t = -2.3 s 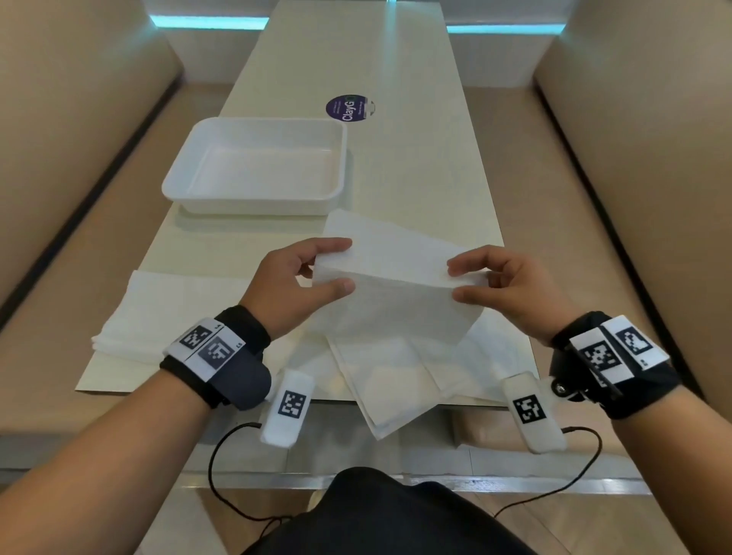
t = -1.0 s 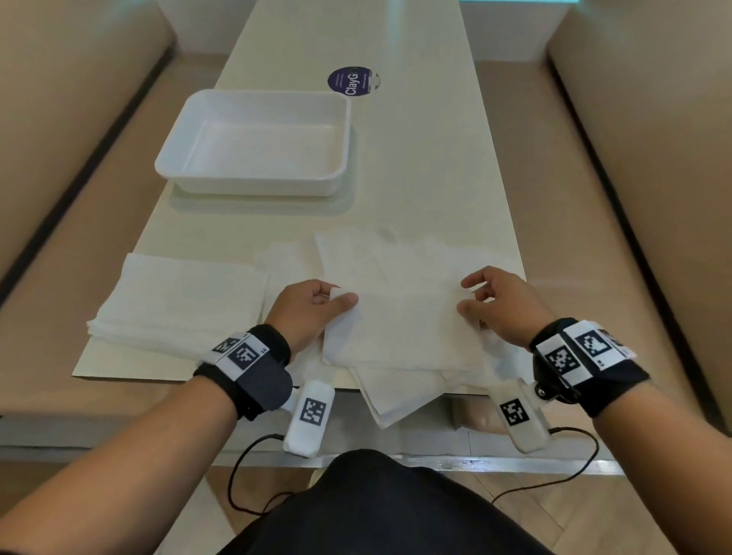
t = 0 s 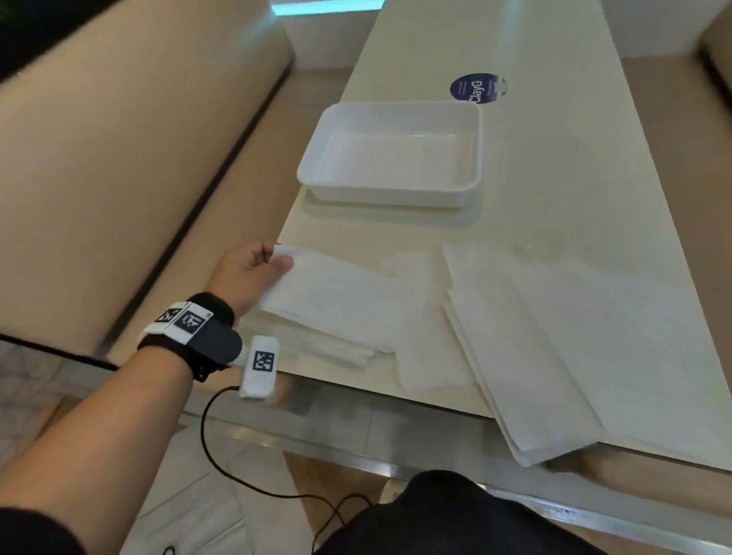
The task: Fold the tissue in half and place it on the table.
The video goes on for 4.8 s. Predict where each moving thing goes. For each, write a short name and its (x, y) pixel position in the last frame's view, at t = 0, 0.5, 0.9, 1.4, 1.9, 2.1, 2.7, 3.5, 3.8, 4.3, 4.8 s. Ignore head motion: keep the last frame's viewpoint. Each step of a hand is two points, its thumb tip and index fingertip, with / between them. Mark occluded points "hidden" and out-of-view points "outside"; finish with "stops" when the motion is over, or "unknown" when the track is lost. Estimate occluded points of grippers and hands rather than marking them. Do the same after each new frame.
white paper tissue: (612, 343) (612, 343) (612, 343) (612, 343) (632, 344) (633, 329) (613, 318) (589, 333) (599, 331) (567, 368) (542, 364)

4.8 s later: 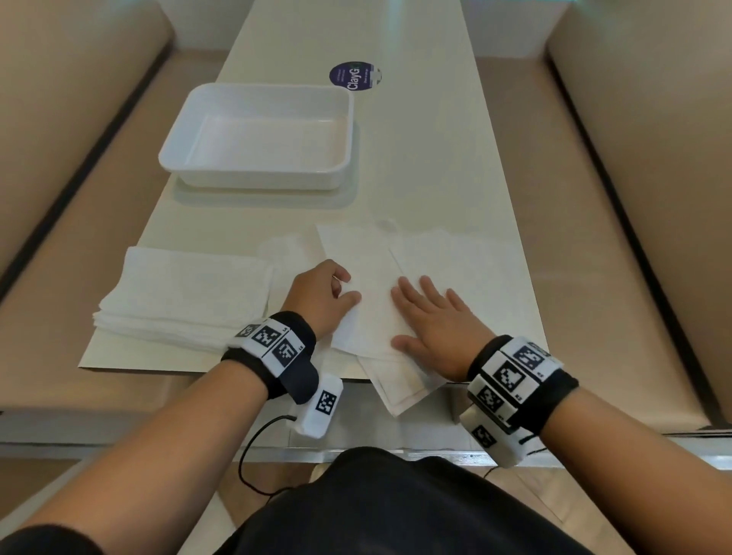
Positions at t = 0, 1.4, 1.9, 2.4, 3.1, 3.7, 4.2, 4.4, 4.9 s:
white paper tissue: (387, 320) hidden hidden (195, 278) stops
white paper tissue: hidden (469, 300) (469, 300) (469, 300) (469, 300) (468, 256) (430, 261) (425, 264) (421, 251)
white paper tissue: hidden (411, 330) (411, 330) (411, 330) (411, 330) (434, 319) stops

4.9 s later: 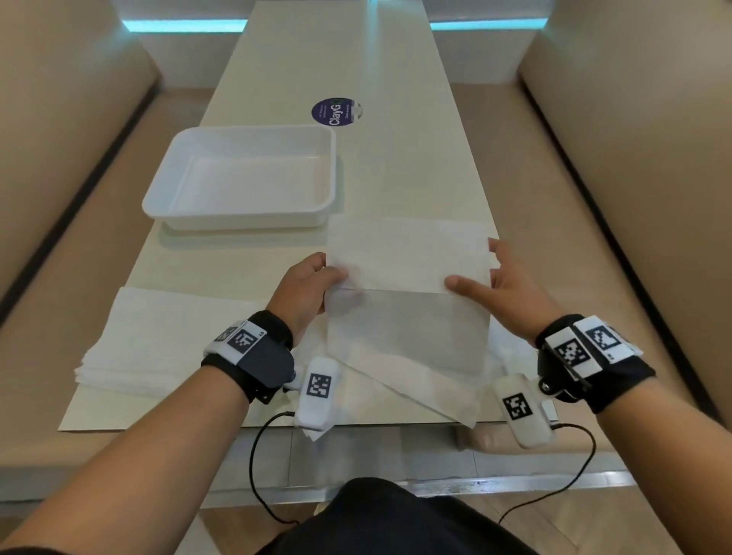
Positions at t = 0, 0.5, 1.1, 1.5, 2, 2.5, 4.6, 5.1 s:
white paper tissue: (408, 292) (393, 319) (409, 341) (408, 348) (187, 341) stops
left hand: (344, 273)/(349, 271) (352, 307)/(353, 270) (356, 305)/(347, 313) (383, 319)/(372, 282) (374, 357)/(366, 310) (353, 351)/(341, 306) unknown
right hand: (448, 278)/(470, 245) (442, 310)/(442, 284) (461, 310)/(467, 321) (435, 316)/(432, 282) (436, 364)/(441, 317) (437, 335)/(445, 304) unknown

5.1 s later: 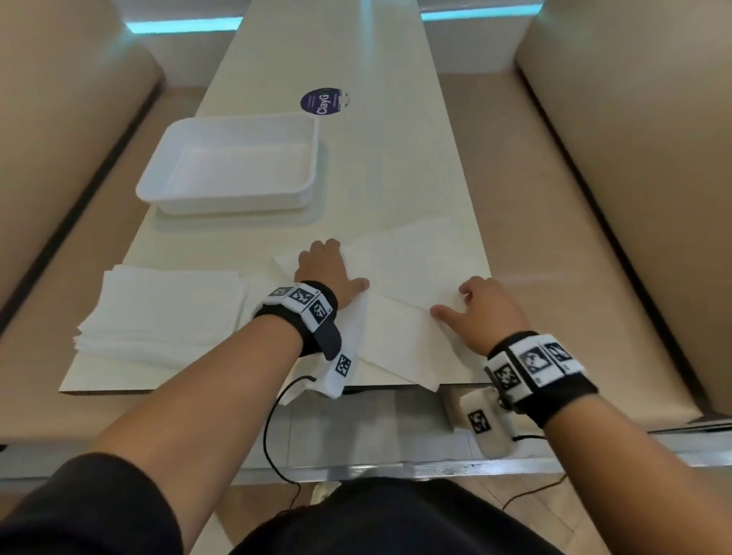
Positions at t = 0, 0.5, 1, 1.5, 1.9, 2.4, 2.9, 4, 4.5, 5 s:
white paper tissue: (406, 303) (400, 292) (383, 303) (387, 315) (385, 312) (374, 337) (379, 337) hidden hidden (152, 302)
left hand: (368, 277)/(334, 244) (372, 254)/(363, 259) (327, 275)/(310, 260) (337, 315)/(336, 291) (321, 291)/(321, 289) (344, 305)/(326, 315) (349, 322)/(323, 323) unknown
right hand: (433, 306)/(460, 287) (435, 299)/(473, 262) (453, 284)/(470, 256) (432, 333)/(429, 296) (447, 291)/(445, 292) (385, 309)/(384, 271) (389, 344)/(415, 297) unknown

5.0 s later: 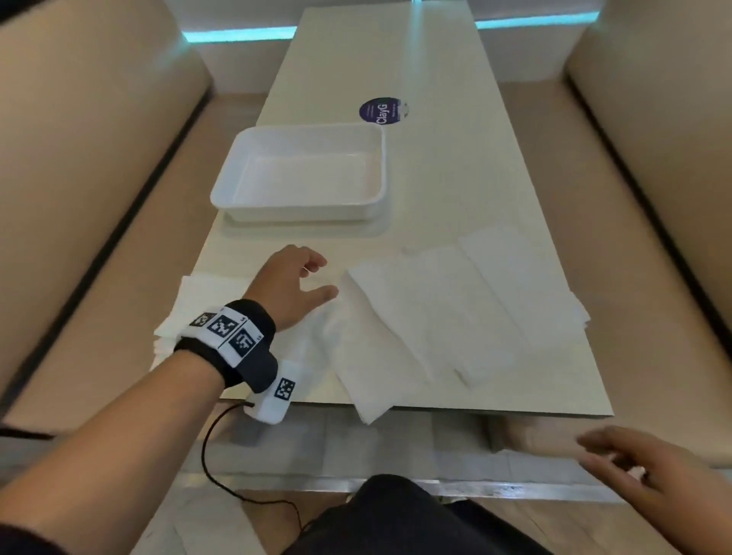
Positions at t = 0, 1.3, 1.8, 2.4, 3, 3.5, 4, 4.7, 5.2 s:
white paper tissue: (446, 309) (510, 256) (519, 251) (483, 259) (486, 276) (464, 344) (436, 359) (448, 351) hidden

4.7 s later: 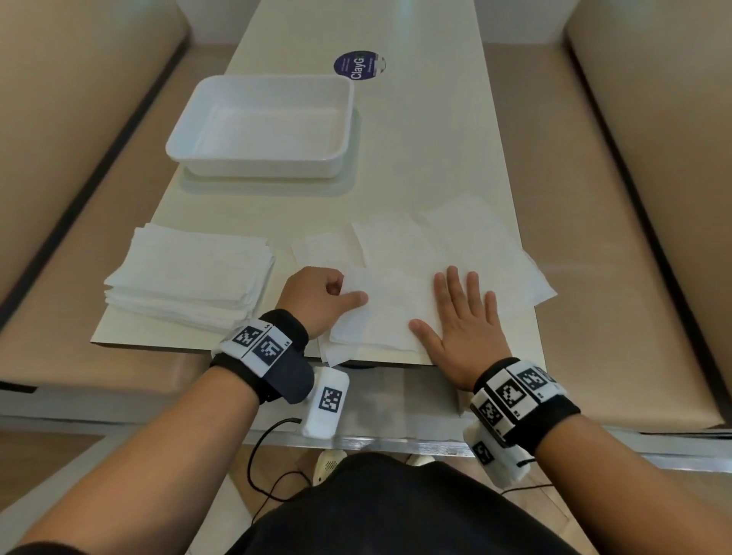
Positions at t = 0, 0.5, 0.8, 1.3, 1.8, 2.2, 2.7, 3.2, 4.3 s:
white paper tissue: (395, 309) hidden hidden hidden (185, 259) stops
white paper tissue: (412, 249) (412, 249) (412, 249) (412, 249) (412, 249) (412, 249) (418, 274) (430, 259) (384, 273)

